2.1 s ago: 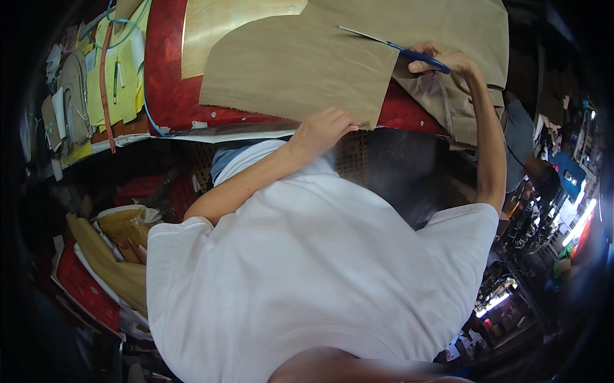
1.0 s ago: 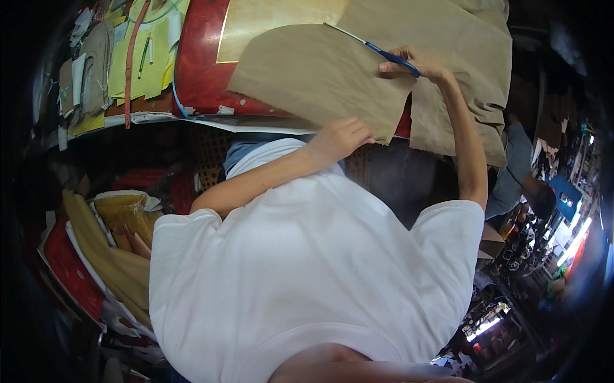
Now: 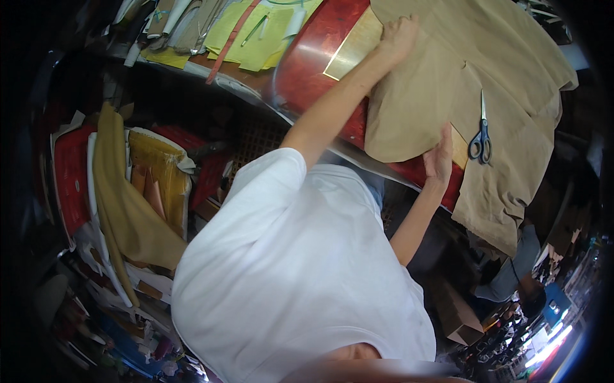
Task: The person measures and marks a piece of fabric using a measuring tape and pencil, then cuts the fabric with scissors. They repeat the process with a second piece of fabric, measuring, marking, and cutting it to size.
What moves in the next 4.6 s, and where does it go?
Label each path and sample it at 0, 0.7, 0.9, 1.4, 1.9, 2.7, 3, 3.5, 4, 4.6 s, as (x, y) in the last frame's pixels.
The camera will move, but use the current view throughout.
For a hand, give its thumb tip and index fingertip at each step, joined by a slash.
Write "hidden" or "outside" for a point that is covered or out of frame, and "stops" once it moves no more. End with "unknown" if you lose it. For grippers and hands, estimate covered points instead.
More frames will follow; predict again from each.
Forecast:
white notched pattern piece: (295, 23) (293, 13) (260, 14) (336, 45) (416, 102) (415, 103) (415, 105) (424, 94) (423, 96) (402, 113)
left hand: (411, 31)/(406, 20) (294, 19)/(283, 14) outside (376, 2)/outside (382, 144)/(397, 128) (384, 124)/(391, 105) (379, 124)/(388, 108) (381, 121)/(391, 106) (397, 82)/(395, 61) (370, 110)/(375, 92)
right hand: (446, 127)/(439, 112) (429, 123)/(443, 116) (428, 122)/(443, 115) (432, 123)/(451, 118) (434, 125)/(440, 119) (442, 97)/(455, 80) (465, 95)/(474, 88) (453, 62)/(463, 55) (411, 137)/(431, 134) (408, 166)/(420, 157)

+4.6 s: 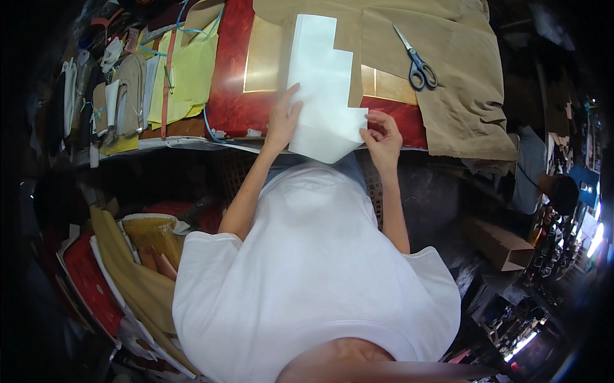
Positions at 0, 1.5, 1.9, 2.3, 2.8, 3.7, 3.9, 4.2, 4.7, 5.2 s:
small khaki fabric piece: (321, 81) (321, 81) (321, 81) (321, 81) (316, 80) (316, 73) (316, 68) (318, 63) (322, 57) (317, 68)
white notched pattern piece: (322, 86) (313, 80) (316, 80) (315, 66) (315, 69) (315, 62) (315, 58) (315, 53) (318, 44) (308, 54)
left hand: (300, 101)/(297, 83) (307, 140)/(320, 124) (304, 137)/(311, 130) (312, 111)/(309, 100) (307, 129)/(309, 119) (309, 111)/(310, 101) (309, 96)/(308, 89) (312, 99)/(317, 91) (316, 78)/(320, 70) (314, 87)/(318, 74)
right hand: (361, 130)/(368, 116) (329, 101)/(338, 91) (330, 150)/(327, 126) (331, 114)/(333, 108) (328, 129)/(331, 121) (325, 109)/(326, 103) (324, 100)/(325, 94) (325, 91)/(326, 83) (326, 81)/(332, 72) (327, 90)/(326, 79)

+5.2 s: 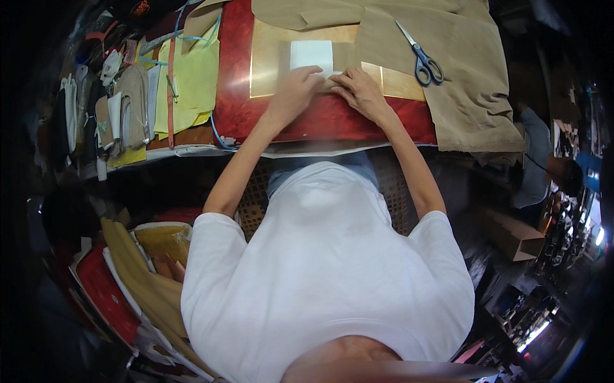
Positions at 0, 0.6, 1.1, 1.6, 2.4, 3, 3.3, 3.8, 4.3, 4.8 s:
small khaki fabric piece: (322, 69) (320, 61) (325, 57) (319, 85) (178, 116) (358, 91) (351, 100) (347, 93) (341, 96) (338, 91)
white notched pattern piece: (313, 56) (309, 52) (324, 54) (319, 83) (178, 117) (358, 91) (351, 100) (347, 93) (341, 97) (338, 91)
light blue ribbon: (212, 122) (212, 122) (212, 122) (212, 122) (254, 89) (291, 65) (285, 68) (285, 67) (280, 43) (278, 67)
left hand: (321, 88)/(324, 75) (323, 75)/(323, 65) (329, 68)/(326, 58) (313, 93)/(305, 82) (178, 123)/(170, 111) (352, 92)/(360, 91) (355, 99)/(349, 87) (343, 91)/(336, 72) (340, 79)/(333, 75) (331, 91)/(335, 86)
right hand: (334, 90)/(332, 79) (339, 74)/(335, 65) (336, 74)/(332, 71) (319, 87)/(315, 86) (226, 133)/(228, 128) (358, 99)/(351, 93) (371, 105)/(374, 109) (343, 94)/(343, 88) (339, 84)/(338, 80) (340, 92)/(338, 89)

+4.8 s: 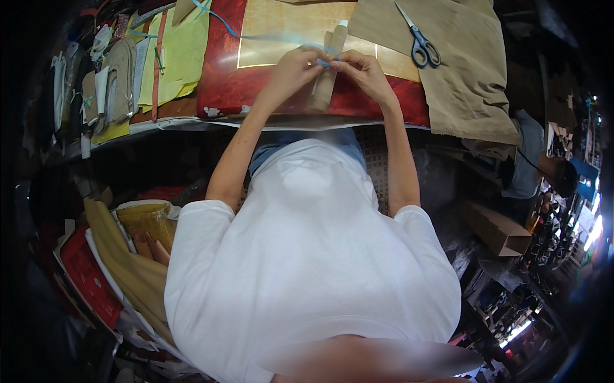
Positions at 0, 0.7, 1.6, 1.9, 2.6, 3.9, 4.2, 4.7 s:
small khaki fabric piece: (330, 65) (332, 63) (328, 71) (334, 72) (337, 76) (332, 71) (315, 19) (321, 56)
white notched pattern piece: (330, 65) (332, 63) (328, 71) (334, 72) (337, 76) (331, 71) (315, 19) (321, 56)
light blue ribbon: (269, 37) (271, 49) (283, 61) (301, 30) (286, 42) (264, 48) (237, 30) (226, 37)
left hand: (323, 64)/(327, 60) (325, 63)/(324, 59) (319, 55)/(317, 58) (325, 58)/(323, 57) (333, 65)/(334, 61) (320, 43)/(319, 39) (314, 30)/(313, 25) (307, 32)/(300, 28)
right hand: (332, 66)/(330, 63) (331, 64)/(335, 57) (333, 91)/(336, 87) (332, 73)/(335, 69) (341, 74)/(346, 67) (331, 90)/(333, 87) (407, 56)/(415, 51) (419, 49)/(427, 45)

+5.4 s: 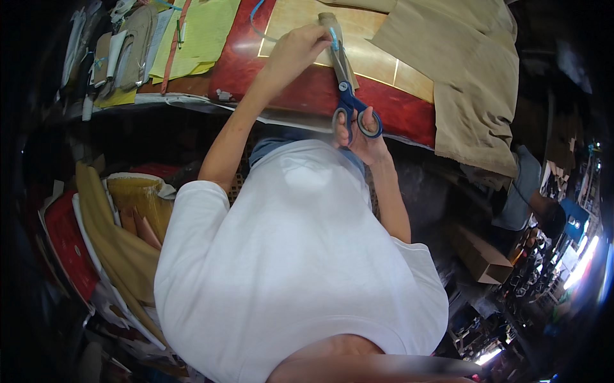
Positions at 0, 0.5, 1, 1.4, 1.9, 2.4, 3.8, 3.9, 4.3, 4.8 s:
blue-handled scissors: (345, 91) (358, 83) (404, 63) stops
small khaki fabric piece: (338, 52) (342, 52) (342, 52) (313, 40) outside (201, 15) stops
light blue ribbon: (257, 31) (230, 29) (192, 39) stops
green pen: (178, 32) (178, 32) (181, 29) (182, 28) (182, 32) (183, 38) (358, 75) (377, 80) (371, 68) (353, 69)
yellow lined paper sheet: (206, 34) (206, 34) (206, 34) (206, 34) (206, 34) (207, 30) (305, 41) (307, 45) stops
left hand: (330, 43)/(325, 38) (310, 40)/(308, 37) (187, 22)/(181, 18) (182, 34)/(177, 30) (226, 65)/(217, 55) (195, 30)/(199, 31) (328, 71)/(328, 48) (329, 71)/(329, 49) unknown
right hand: (374, 106)/(339, 121) (369, 104)/(356, 110) (393, 77)/(411, 73) (304, 56)/(323, 32) (228, 9)/outside (254, 26)/(256, 30) (358, 71)/(360, 62) (377, 73)/(375, 67) (346, 67)/(359, 65) (345, 62)/(344, 54)

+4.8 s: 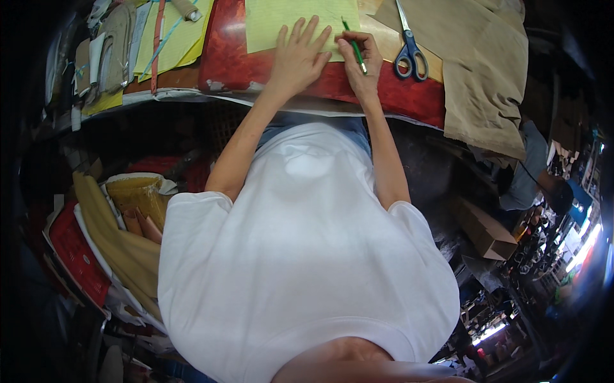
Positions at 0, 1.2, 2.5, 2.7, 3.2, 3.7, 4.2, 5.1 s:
green pen: (355, 47) (361, 75) (367, 70) (367, 70) (367, 71) (368, 70) (368, 72) (379, 74)
right hand: (346, 40)/(344, 31) (345, 62)/(341, 66) (355, 59)/(348, 64) (354, 59)/(348, 64) (355, 59)/(349, 64) (356, 58)/(351, 63) (358, 59)/(351, 63) (370, 62)/(364, 67)

